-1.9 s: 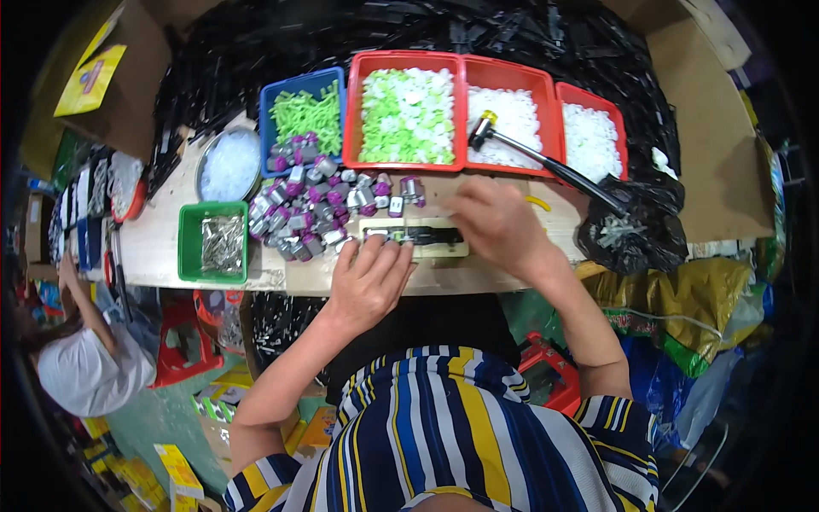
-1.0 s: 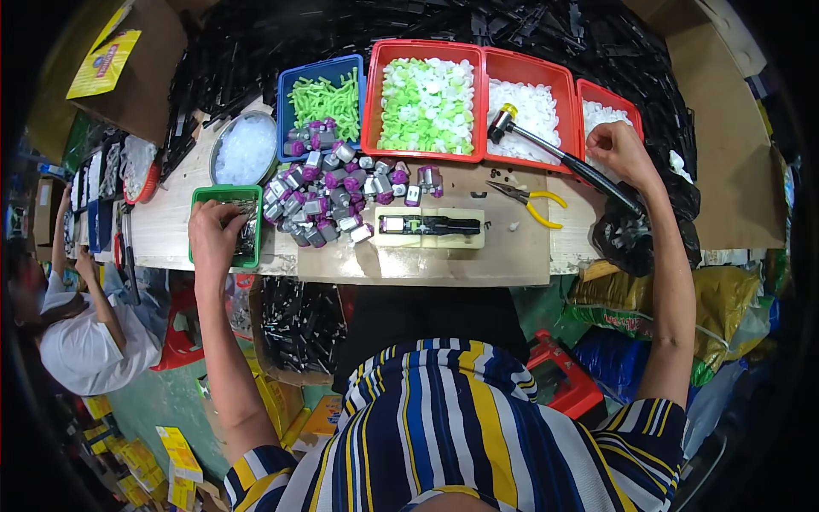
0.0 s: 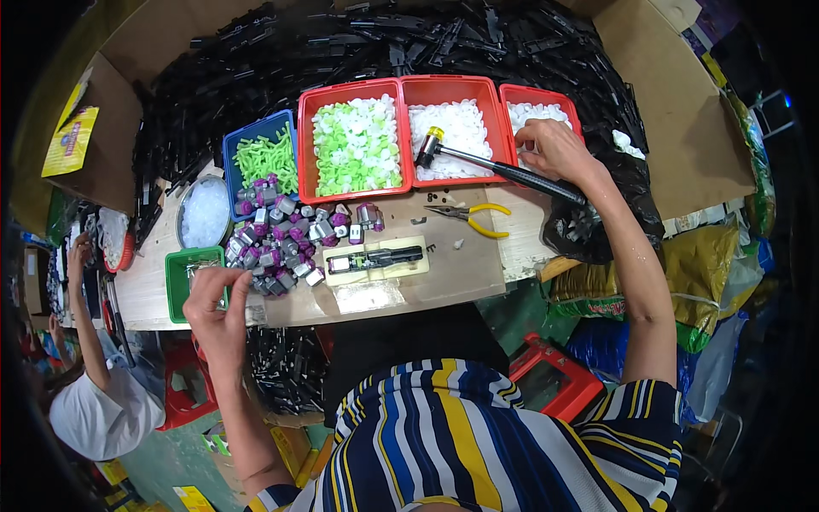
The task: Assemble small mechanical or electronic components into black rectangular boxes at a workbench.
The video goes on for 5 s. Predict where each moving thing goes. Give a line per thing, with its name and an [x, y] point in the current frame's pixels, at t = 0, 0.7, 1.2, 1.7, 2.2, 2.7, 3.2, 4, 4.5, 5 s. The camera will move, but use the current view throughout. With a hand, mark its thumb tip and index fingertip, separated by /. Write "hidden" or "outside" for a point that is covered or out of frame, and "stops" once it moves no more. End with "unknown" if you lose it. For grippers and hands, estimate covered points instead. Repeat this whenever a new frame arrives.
thin metal pin: [250, 274] [351, 270] [388, 257] [366, 263] [362, 264] [367, 266] [374, 282] [394, 256] [381, 258] [383, 258]
small white plastic gear: hidden [541, 140] [400, 244] [371, 259] [364, 263] [368, 264] [373, 280] [394, 254] [380, 257] [383, 257]
left hand: [243, 276]/[237, 274] [344, 274]/[338, 274] [383, 262]/[373, 263] [367, 264]/[358, 268] [349, 266]/[362, 268] [359, 276]/[362, 272] [383, 295]/[373, 265] [385, 293]/[363, 256] [384, 294]/[378, 272] [385, 288]/[379, 267]
right hand: [529, 154]/[523, 142] [542, 143]/[541, 142] [406, 242]/[401, 237] [378, 257]/[372, 250] [375, 273]/[376, 258] [382, 269]/[377, 262] [390, 283]/[384, 275] [411, 259]/[402, 252] [392, 262]/[388, 257] [398, 261]/[389, 256]

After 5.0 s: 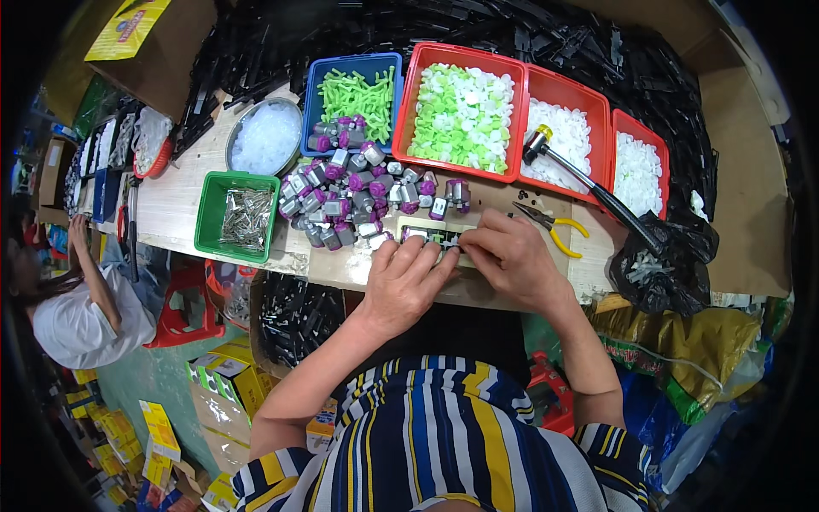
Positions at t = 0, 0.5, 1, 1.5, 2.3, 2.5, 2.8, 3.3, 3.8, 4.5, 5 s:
small green plastic rod: hidden hidden hidden hidden hidden [358, 94] [282, 129] [277, 136] [413, 216] [433, 233] [441, 238]
slim gray plastic piece: hidden hidden hidden hidden [608, 269] [602, 264] [582, 257] [570, 236] [467, 224] [461, 238] [468, 248]
left hand: [448, 273]/[451, 250] [441, 271]/[446, 255] [439, 264]/[447, 249] [443, 259]/[445, 236] [365, 118]/[376, 112] [349, 100]/[346, 92] [273, 129]/[267, 124] [265, 141]/[259, 136] [394, 220]/[391, 207] [425, 234]/[423, 225] [441, 242]/[440, 230]
right hand: [472, 249]/[466, 241] [467, 266]/[465, 254] [555, 259]/[550, 243] [639, 271]/[640, 258] [612, 282]/[615, 271] [608, 277]/[610, 267] [590, 270]/[592, 259] [583, 255]/[584, 242] [489, 245]/[493, 226] [485, 251]/[483, 243] [485, 258]/[487, 236]

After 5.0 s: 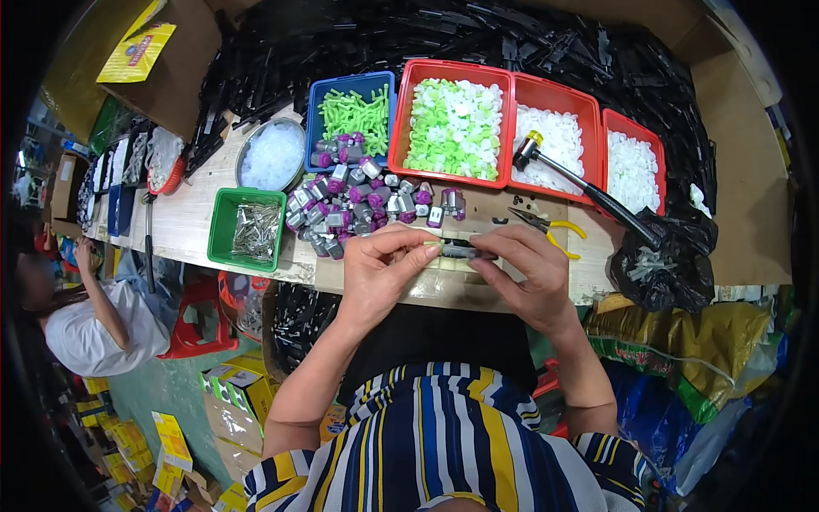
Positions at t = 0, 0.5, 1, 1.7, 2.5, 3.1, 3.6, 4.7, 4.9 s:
small green plastic rod: [436, 244] [444, 252] [446, 249] [449, 258] [458, 245] stops
slim gray plastic piece: [461, 252] [469, 256] [466, 256] [476, 266] [481, 250] [483, 253] [479, 253] [485, 250] [485, 250]
left hand: [436, 249]/[435, 237] [443, 258]/[444, 246] [446, 256]/[448, 245] [448, 264]/[451, 251] [447, 276]/[448, 255] stops
right hand: [479, 261]/[479, 240] [475, 271]/[474, 241] [479, 281]/[480, 261] [487, 286]/[489, 258] [498, 271]/[500, 250] [496, 275]/[498, 241] [500, 266]/[495, 250] [595, 117]/[591, 107] [600, 91]/[597, 78]

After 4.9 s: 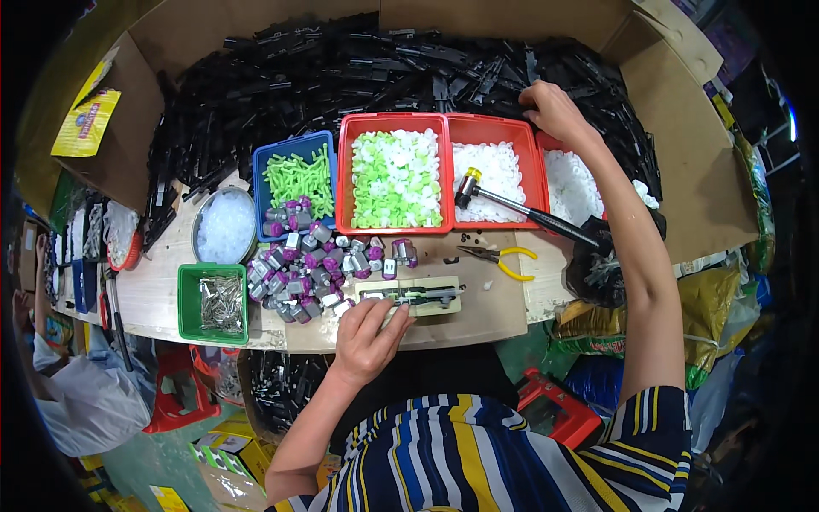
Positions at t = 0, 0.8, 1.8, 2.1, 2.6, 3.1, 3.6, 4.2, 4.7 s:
yellow-faced mallet with black handle: [531, 212] [531, 212] [531, 212] [531, 212] [531, 212] [531, 212] [541, 211] [504, 301] [492, 314]
black rectangular cover: hidden [436, 237] [404, 294] stops
left hand: [405, 319]/[405, 307] [388, 266]/[388, 236] [342, 315]/[324, 287] [350, 316]/[338, 293] [411, 325]/[407, 299] [406, 316]/[406, 300] [405, 314]/[406, 297] [404, 313]/[406, 297] [416, 327]/[414, 301]
right hand: [531, 111]/[526, 99] [475, 240]/[468, 223] [425, 307]/[424, 282] [419, 306]/[416, 282] [424, 306]/[422, 285] [431, 301]/[429, 285] [528, 210]/[536, 201] [491, 307]/[500, 291] [498, 310]/[495, 305]

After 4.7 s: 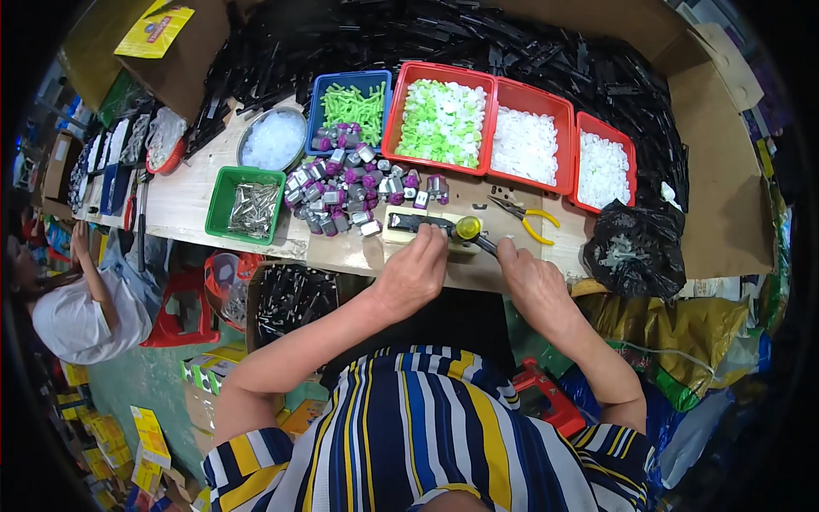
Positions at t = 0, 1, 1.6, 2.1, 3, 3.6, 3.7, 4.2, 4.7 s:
yellow-faced mallet with black handle: [509, 261] [510, 227] [507, 259] [548, 244] [560, 179] stops
yellow-handled pliers: [526, 218] [526, 218] [526, 218] [526, 218] [533, 223] [517, 251] [516, 254] [510, 258] [510, 266]
black rectangular housing with motor and gears: [434, 228] [434, 228] [434, 228] [434, 228] [426, 205] [442, 245] [439, 247] [438, 253] [442, 256]
black rectangular cover: [434, 225] [435, 227] [436, 227] [435, 227] [429, 204] [442, 245] [439, 247] [438, 253] [441, 256]
left hand: [435, 263]/[438, 237] [419, 257]/[422, 232] [416, 255]/[424, 229] [418, 253]/[424, 231] [414, 180]/[432, 172] [464, 257]/[470, 224] [465, 259]/[469, 225] [461, 269]/[460, 235] [463, 269]/[463, 242]
right hand: [515, 265]/[513, 259] [505, 229]/[503, 222] [511, 261]/[507, 255] [547, 237]/[548, 231] [537, 241]/[538, 229] [529, 267]/[525, 251] [523, 271]/[520, 258] [523, 279]/[506, 242] [511, 279]/[511, 265]

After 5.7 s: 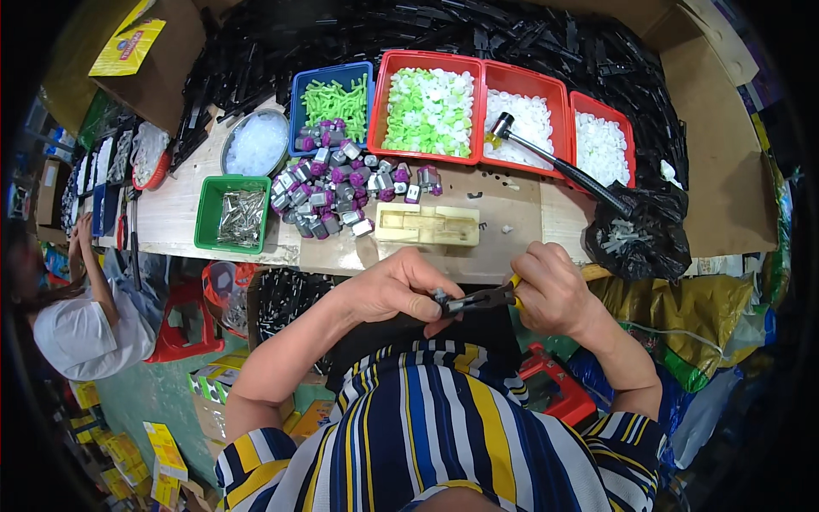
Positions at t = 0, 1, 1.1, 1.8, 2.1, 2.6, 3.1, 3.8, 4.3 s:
yellow-handled pliers: [512, 293] [495, 272] [487, 263] [523, 213] [515, 206] stops
black rectangular housing with motor and gears: [442, 303] [416, 275] [407, 266] hidden hidden hidden hidden hidden hidden
black rectangular cover: [442, 303] [415, 275] [406, 266] hidden hidden hidden hidden hidden hidden
empty black rectangular housing: hidden hidden hidden hidden hidden [408, 23] [474, 134] [420, 223] [423, 225]
left hand: [440, 311]/[463, 296] [439, 292]/[440, 260] [432, 284]/[430, 255] [362, 271]/[362, 251] [429, 49]/[424, 41] [404, 36]/[412, 32] [441, 146]/[448, 127] [392, 250]/[396, 227] [409, 253]/[413, 229]
right hand: [524, 295]/[525, 290] [505, 282]/[495, 264] [495, 279]/[487, 260] [522, 230]/[532, 212] [516, 241]/[525, 208] [528, 229]/[529, 207] [472, 146]/[462, 118] [449, 248]/[436, 228] [440, 239]/[435, 217]

